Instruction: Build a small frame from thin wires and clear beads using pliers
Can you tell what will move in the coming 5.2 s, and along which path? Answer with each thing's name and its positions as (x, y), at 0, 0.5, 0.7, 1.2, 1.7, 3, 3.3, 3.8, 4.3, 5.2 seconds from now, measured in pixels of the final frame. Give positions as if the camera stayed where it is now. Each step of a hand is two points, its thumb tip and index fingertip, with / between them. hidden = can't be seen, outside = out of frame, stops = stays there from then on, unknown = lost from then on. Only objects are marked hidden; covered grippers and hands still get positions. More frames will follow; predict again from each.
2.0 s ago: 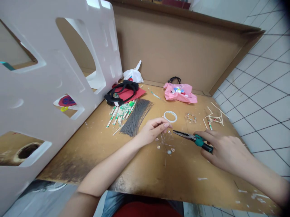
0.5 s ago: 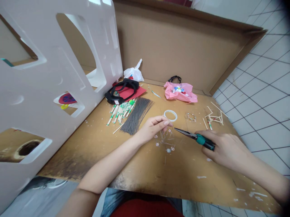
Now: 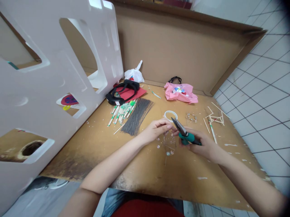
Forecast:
green-handled needle-nose pliers: (186, 135) (191, 132) (189, 133) (188, 132) (187, 134) (189, 135) (187, 133) (187, 137) (190, 138) (186, 130)
wire frame with clear beads: (168, 143) (170, 136) (170, 137) (170, 136) (166, 131) (166, 127) (168, 128) (166, 127) (167, 129) (166, 126)
left hand: (173, 126)/(175, 130) (175, 128)/(174, 126) (175, 128)/(172, 128) (170, 129)/(171, 127) (166, 125)/(169, 123) (168, 125)/(168, 120) (169, 124)/(169, 124) (167, 122)/(167, 123) (170, 120)/(167, 120) (165, 121)/(166, 122)
right hand: (185, 145)/(173, 136) (187, 140)/(178, 130) (185, 141)/(177, 130) (185, 140)/(178, 129) (191, 140)/(190, 131) (191, 139)/(191, 132) (190, 137)/(190, 130) (190, 141)/(190, 132) (192, 141)/(192, 132) (189, 134)/(190, 127)

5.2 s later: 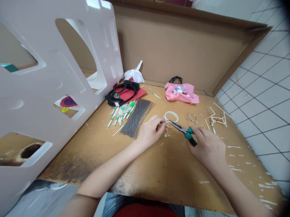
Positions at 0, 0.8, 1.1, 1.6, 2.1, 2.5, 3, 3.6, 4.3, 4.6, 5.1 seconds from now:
green-handled needle-nose pliers: (187, 132) (187, 131) (186, 133) (185, 142) stops
wire frame with clear beads: (166, 128) (167, 130) (164, 128) (164, 128) (163, 128) (164, 135) (157, 139) (155, 139) (163, 153) stops
left hand: (164, 124)/(165, 124) (164, 124)/(165, 126) (163, 124)/(162, 125) (162, 123)/(161, 124) (165, 123)/(162, 124) (165, 129)/(161, 130) (155, 129)/(153, 132) (152, 130)/(151, 131) (158, 142)/(157, 143) (155, 134)/(155, 136) (153, 135)/(154, 135)
right hand: (190, 137)/(191, 129) (191, 134)/(192, 129) (190, 140)/(188, 130) (187, 146)/(186, 139) (183, 146)/(184, 138) (168, 128)/(167, 131) (159, 136)/(158, 135) (159, 133)/(159, 135) (170, 119)/(169, 121) (162, 113)/(164, 111) (158, 113)/(159, 112)

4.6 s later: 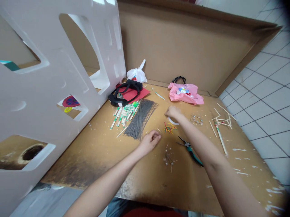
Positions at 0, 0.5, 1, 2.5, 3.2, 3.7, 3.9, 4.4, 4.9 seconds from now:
green-handled needle-nose pliers: (188, 146) (188, 146) (188, 146) (188, 146) (188, 146) (190, 146) (193, 145) (202, 142) (201, 142)
single thin wire: hidden hidden (167, 127) (178, 131) (178, 134) (176, 136) (173, 137) (178, 141) (177, 141)
left hand: (161, 137)/(160, 138) (159, 137)/(160, 137) (165, 130)/(165, 131) (181, 131)/(175, 131) (179, 134)/(175, 135) (179, 134)/(173, 136) (177, 135)/(171, 136) (179, 137)/(174, 139) (178, 138)/(173, 140)
right hand: (166, 114)/(168, 113) (162, 114)/(163, 113) (171, 131)/(170, 134) (179, 132)/(179, 132) (180, 139)/(178, 141) (196, 154)/(193, 145) (197, 150)/(196, 144) (207, 142)/(206, 135) (205, 141)/(205, 135)

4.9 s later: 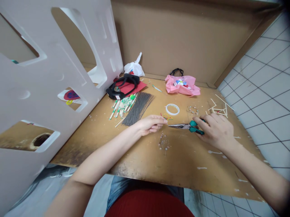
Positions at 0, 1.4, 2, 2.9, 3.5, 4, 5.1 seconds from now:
green-handled needle-nose pliers: (191, 127) (194, 130) (186, 128) (186, 128) (185, 128) (185, 128) (181, 127)
single thin wire: (167, 125) (164, 128) (164, 126) (164, 127) (164, 128) (163, 128) (173, 129)
left hand: (168, 122)/(164, 124) (166, 125)/(162, 128) (168, 122)/(162, 125) (167, 124)/(161, 127) (166, 123)/(161, 127) (167, 122)/(161, 126) (168, 129)/(166, 132)
right hand: (195, 125)/(195, 119) (203, 132)/(197, 126) (195, 125)/(189, 121) (196, 124)/(189, 122) (195, 124)/(189, 121) (193, 127)/(189, 124) (180, 130)/(178, 128)

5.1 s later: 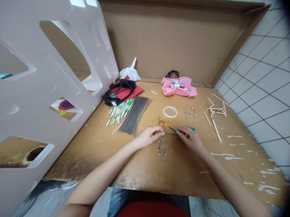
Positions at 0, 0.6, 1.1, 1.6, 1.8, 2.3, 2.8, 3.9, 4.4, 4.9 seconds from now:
wire frame with clear beads: (163, 148) (163, 148) (162, 138) (163, 136) (162, 136) (160, 138) (158, 141) (158, 138) (161, 141) (161, 141)
left hand: (165, 134)/(163, 137) (165, 139)/(162, 133) (162, 133)/(158, 133) (160, 133)/(158, 134) (159, 132)/(158, 132) (156, 127)/(156, 132) (158, 130)/(157, 134) (157, 128)/(155, 131) (158, 131)/(156, 131) (160, 133)/(159, 134)
right hand: (178, 133)/(177, 131) (174, 131)/(173, 131) (170, 137)/(169, 139) (169, 135)/(170, 139) (168, 134)/(170, 138) (177, 131)/(176, 128) (165, 135)/(163, 137) (166, 131)/(166, 130) (166, 137)/(163, 137) (165, 139)/(164, 139)

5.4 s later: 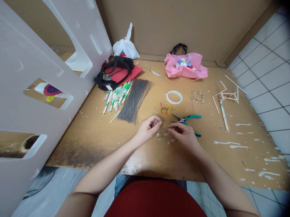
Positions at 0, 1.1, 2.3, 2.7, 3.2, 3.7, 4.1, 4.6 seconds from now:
green-handled needle-nose pliers: (184, 120) (184, 120) (184, 120) (183, 121) (189, 120) (182, 135) (181, 136) (181, 141)
wire frame with clear beads: (165, 133) (165, 134) (161, 137) (161, 139) (159, 138) stops
right hand: (168, 129)/(167, 129) (169, 130)/(170, 129) (186, 133)/(185, 121) (192, 132)/(187, 116) (195, 128)/(189, 121) (199, 140)/(188, 128) (199, 141)/(188, 130) (199, 147)/(187, 140)

